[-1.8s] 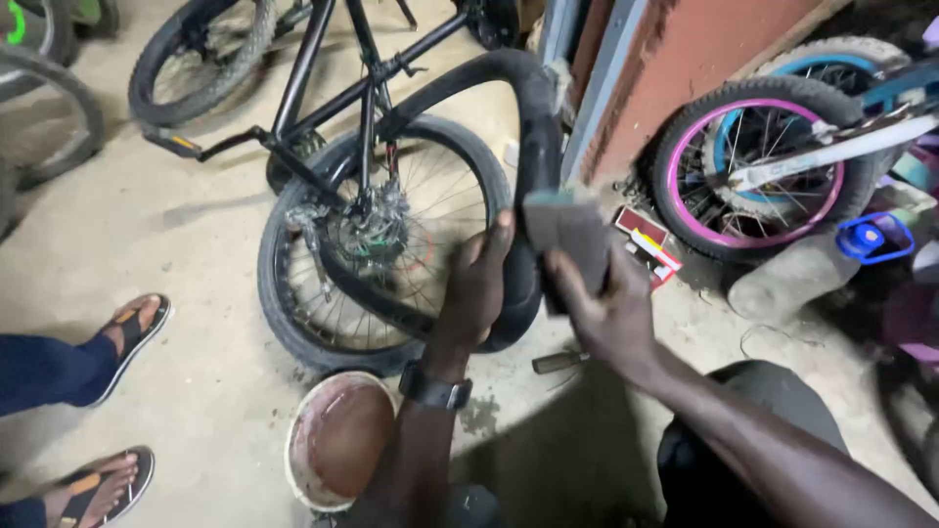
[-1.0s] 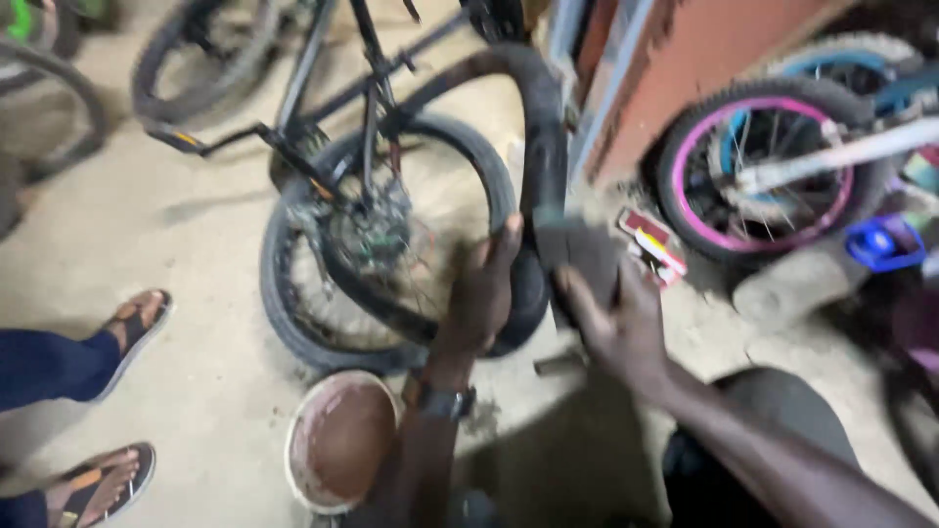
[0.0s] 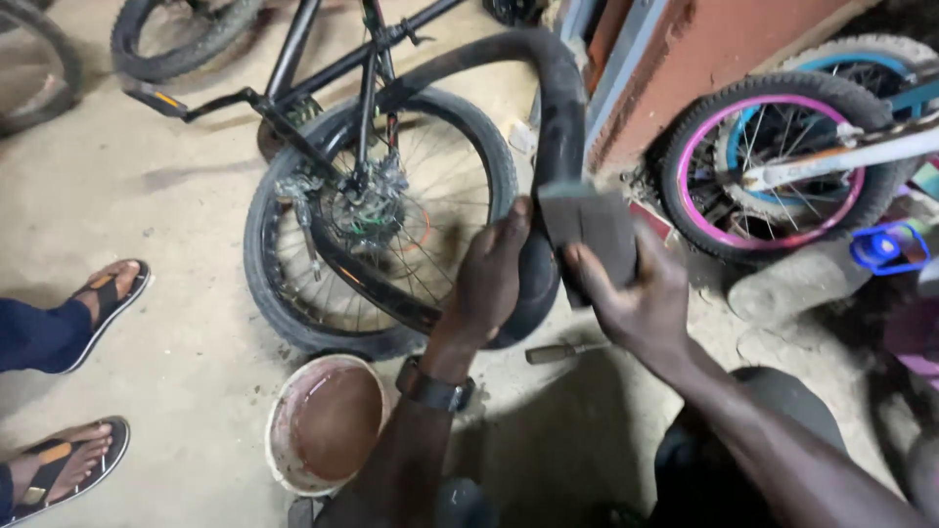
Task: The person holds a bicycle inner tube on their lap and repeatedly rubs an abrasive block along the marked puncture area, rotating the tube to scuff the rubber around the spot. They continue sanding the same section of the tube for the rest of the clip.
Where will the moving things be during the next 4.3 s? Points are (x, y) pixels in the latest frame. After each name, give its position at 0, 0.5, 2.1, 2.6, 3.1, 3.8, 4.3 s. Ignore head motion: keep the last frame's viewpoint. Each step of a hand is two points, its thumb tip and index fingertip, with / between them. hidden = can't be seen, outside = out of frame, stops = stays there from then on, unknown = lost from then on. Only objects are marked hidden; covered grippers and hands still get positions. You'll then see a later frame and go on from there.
black bicycle inner tube: (559, 158) (565, 144) (507, 187) (465, 185) (459, 187) (448, 192) (437, 203)
folded grey sandpaper block: (590, 239) (598, 229) (622, 276) (533, 348) (514, 371) (496, 348) (500, 416)
left hand: (523, 215)/(545, 247) (527, 203)/(556, 231) (477, 208)/(484, 232) (428, 220)/(453, 254) (418, 221)/(452, 227) (405, 221)/(451, 219) (395, 229)/(442, 228)
right hand: (565, 250)/(597, 241) (584, 246)/(592, 228) (592, 290)/(595, 289) (533, 373)/(508, 312) (522, 388)/(501, 346) (520, 373)/(492, 321) (515, 404)/(478, 349)

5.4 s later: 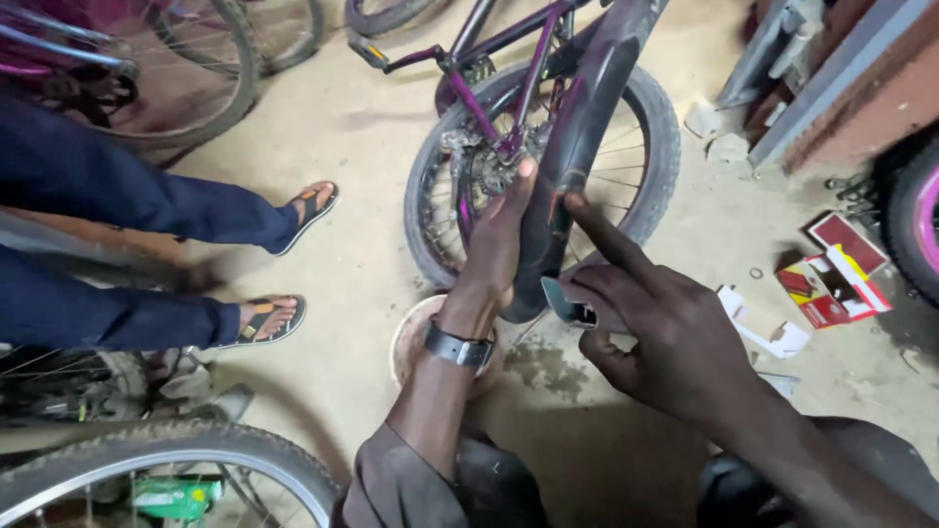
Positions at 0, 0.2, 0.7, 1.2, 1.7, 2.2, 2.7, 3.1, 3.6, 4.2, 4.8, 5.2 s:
black bicycle inner tube: (571, 147) (591, 150) (609, 133) (611, 134) (619, 130) (626, 141) (619, 142) (624, 152) (661, 157) (676, 154) (683, 162) (688, 137)
folded grey sandpaper block: (575, 305) (599, 301) (631, 317) (619, 304) (606, 302) (573, 318) (615, 351) (628, 310) (699, 258) (691, 239) (703, 243) (713, 226)
left hand: (519, 174)/(548, 214) (542, 165)/(568, 213) (562, 155)/(590, 205) (563, 157)/(598, 206) (567, 161)/(604, 205) (573, 164)/(602, 207) (568, 162)/(593, 207) (574, 167)/(598, 215) (605, 171)/(619, 230) (625, 179)/(644, 233) (635, 200)/(658, 249) (638, 186)/(657, 243)
right hand: (597, 345)/(568, 290) (616, 334)/(594, 289) (615, 340)/(600, 297) (604, 323)/(584, 280) (596, 328)/(576, 281) (582, 352)/(559, 299) (616, 381)/(597, 330) (630, 345)/(610, 298) (681, 243)/(712, 227) (659, 214)/(700, 218) (648, 217)/(709, 246) (677, 218)/(719, 229)

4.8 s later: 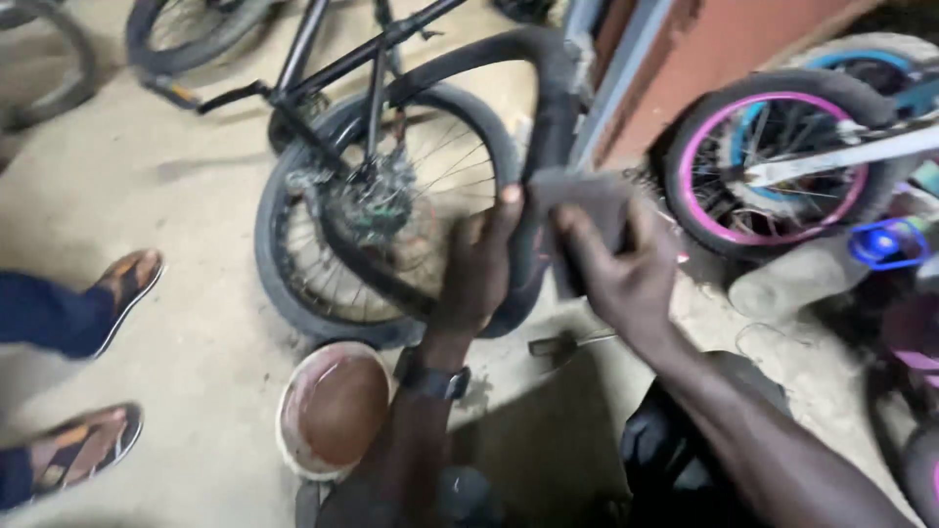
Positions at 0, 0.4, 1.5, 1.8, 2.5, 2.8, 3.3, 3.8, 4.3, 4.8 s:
black bicycle inner tube: (547, 158) (549, 136) (539, 146) (529, 154) (536, 159) (543, 156) (545, 166) (535, 159) (530, 171) (530, 159)
left hand: (515, 197)/(539, 238) (517, 183)/(538, 233) (523, 188)/(533, 219) (511, 181)/(511, 212) (508, 175)/(533, 224) (516, 181)/(541, 226) (521, 192)/(541, 230) (512, 194)/(531, 228) (501, 195)/(526, 241) (497, 190)/(523, 236)
right hand: (535, 209)/(586, 228) (556, 208)/(590, 212) (561, 217)/(593, 234) (547, 223)/(583, 223) (551, 223)/(569, 220) (558, 216)/(574, 218) (562, 225)/(578, 230) (558, 221)/(578, 219) (563, 237)/(580, 218) (561, 232)/(581, 213)

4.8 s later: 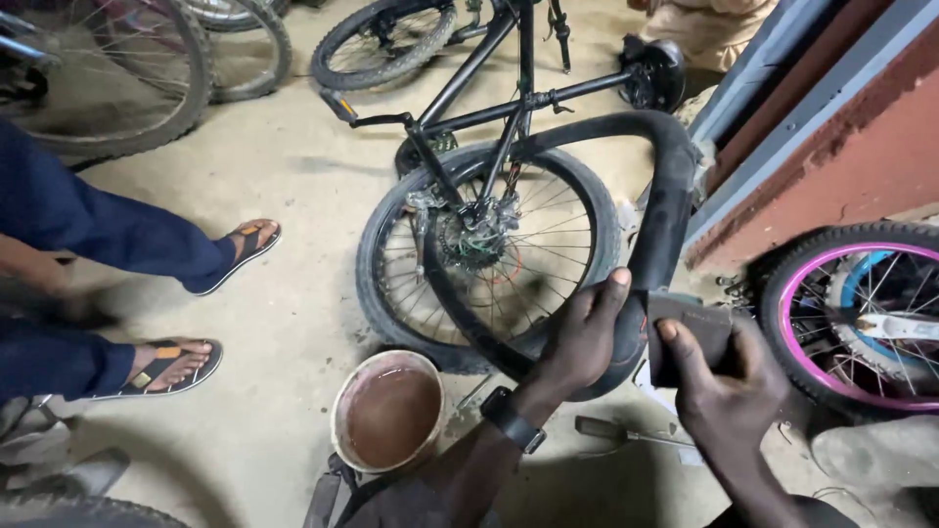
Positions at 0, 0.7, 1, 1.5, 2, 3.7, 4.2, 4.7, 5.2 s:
black bicycle inner tube: (656, 257) (627, 250) (635, 249) (637, 243) (644, 250) (679, 237) (670, 235) (649, 234) (634, 240)
folded grey sandpaper block: (690, 337) (657, 334) (662, 329) (658, 308) (697, 303) (713, 294) (674, 301) (666, 319) (673, 304)
left hand: (618, 275)/(629, 322) (588, 268)/(608, 318) (592, 298)/(605, 298) (592, 284)/(606, 319) (588, 270)/(581, 296) (635, 263)/(644, 291) (617, 279)/(627, 307) (601, 276)/(602, 283) (586, 288)/(587, 329)
right hand: (671, 330)/(695, 318) (637, 332)/(659, 326) (646, 334)/(665, 328) (643, 323)/(669, 299) (685, 298)/(692, 288) (688, 274)/(710, 281) (687, 290)/(672, 285) (651, 312)/(668, 312) (654, 290)/(678, 297)

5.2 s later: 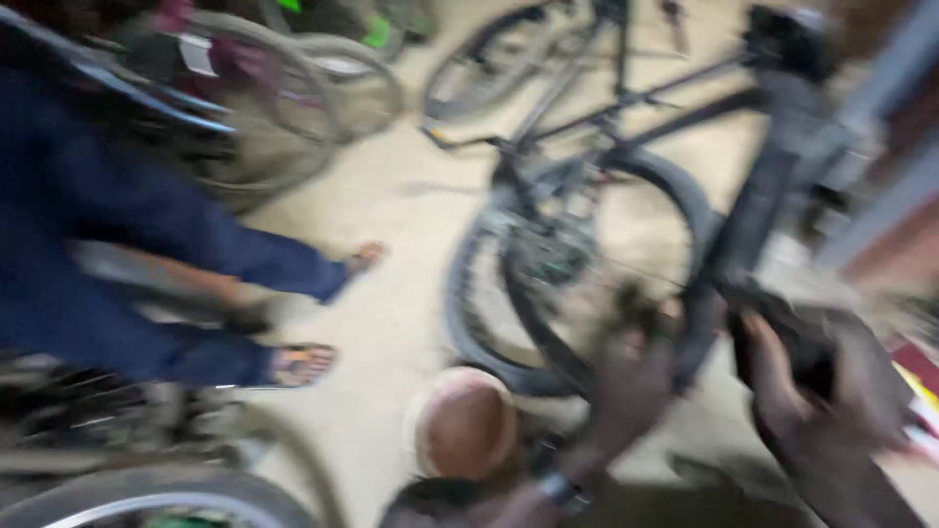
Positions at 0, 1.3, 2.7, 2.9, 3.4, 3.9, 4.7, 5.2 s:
black bicycle inner tube: (731, 264) (779, 265) (793, 271) (797, 272) (798, 275) (807, 272) (789, 320) (811, 306)
folded grey sandpaper block: (785, 340) (835, 347) (811, 358) (811, 347) (806, 356) (814, 356) (842, 339) (898, 380)
left hand: (672, 319)/(676, 365) (702, 311)/(723, 349) (710, 306)/(723, 348) (712, 312)/(712, 358) (720, 298)/(725, 338) (729, 310)/(736, 330) (739, 327)/(742, 340) (733, 325)/(735, 380)
right hand: (759, 322)/(792, 331) (800, 317)/(854, 333) (764, 337)/(806, 346) (764, 326)/(812, 334) (773, 338)/(813, 342) (773, 345)/(821, 357) (802, 316)/(855, 329) (865, 352)/(896, 360)

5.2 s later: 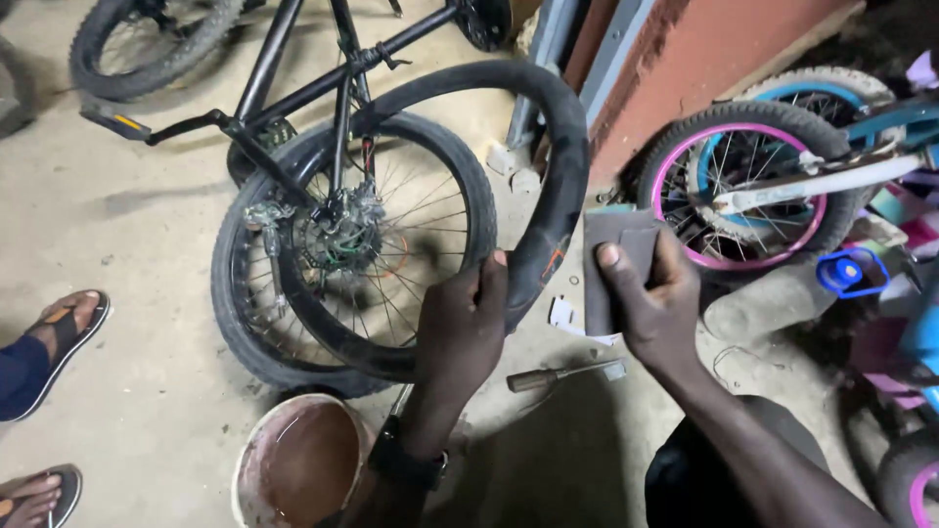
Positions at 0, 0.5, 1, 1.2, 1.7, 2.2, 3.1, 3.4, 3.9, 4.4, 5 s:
black bicycle inner tube: (555, 220) (555, 211) (553, 212) (535, 202) (544, 208) (539, 207) (530, 201) (538, 219) (542, 233) (531, 207) (535, 217)
folded grey sandpaper block: (618, 264) (581, 266) (569, 268) (565, 274) (559, 272) (564, 270) (587, 280) (559, 285) (555, 303) (614, 284) (569, 283)
left hand: (504, 253)/(515, 304) (493, 263)/(502, 316) (488, 266)/(498, 322) (471, 245)/(491, 300) (479, 254)/(484, 314) (484, 255)/(490, 299) (455, 250)/(483, 314) (467, 263)/(491, 317) (464, 284)/(481, 337) (450, 260)/(482, 315) (481, 263)/(500, 322)
right hand: (595, 248)/(613, 248) (550, 260)/(588, 260) (546, 262)/(572, 254) (528, 273)/(564, 258) (525, 271)/(560, 251) (531, 261)/(559, 253) (552, 283)/(582, 271) (537, 284)/(562, 280) (537, 301)/(566, 291) (593, 271)/(607, 270) (536, 278)/(569, 268)

